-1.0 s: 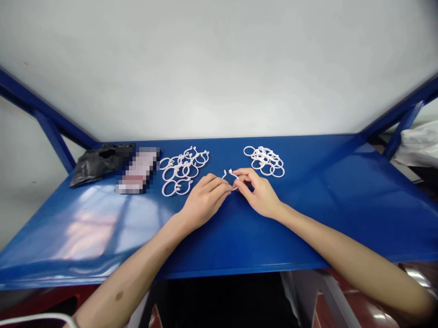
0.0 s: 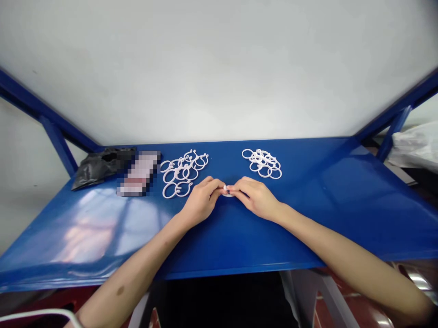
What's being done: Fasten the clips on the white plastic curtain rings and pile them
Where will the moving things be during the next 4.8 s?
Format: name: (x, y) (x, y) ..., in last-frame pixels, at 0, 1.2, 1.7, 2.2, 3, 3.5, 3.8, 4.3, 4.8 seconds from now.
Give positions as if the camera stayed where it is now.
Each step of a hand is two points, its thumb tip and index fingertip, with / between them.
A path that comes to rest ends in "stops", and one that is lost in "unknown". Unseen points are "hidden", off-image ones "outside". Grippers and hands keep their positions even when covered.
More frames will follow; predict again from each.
white plastic curtain ring: (227, 190) (245, 161) stops
white plastic curtain ring: hidden (227, 183) (226, 190) (227, 195) (227, 191) (229, 187) (262, 161) (246, 172) (246, 172)
white plastic curtain ring: hidden (198, 177) (198, 177) (198, 177) (198, 177) (198, 177) (198, 177) (204, 177) (227, 187)
left hand: (222, 187)/(225, 190) (230, 193)/(231, 195) (222, 186)/(225, 189) (222, 192)/(226, 198) (221, 188)/(230, 188) (227, 189)/(228, 179) (209, 184)/(203, 178) (206, 181)/(204, 184) (223, 185)/(224, 188)
right hand: (232, 192)/(227, 191) (232, 184)/(230, 179) (231, 191)/(227, 191) (235, 197)/(226, 199) (234, 193)/(231, 194) (236, 186)/(232, 186) (260, 159)/(259, 159) (254, 165)/(251, 162) (234, 188)/(231, 182)

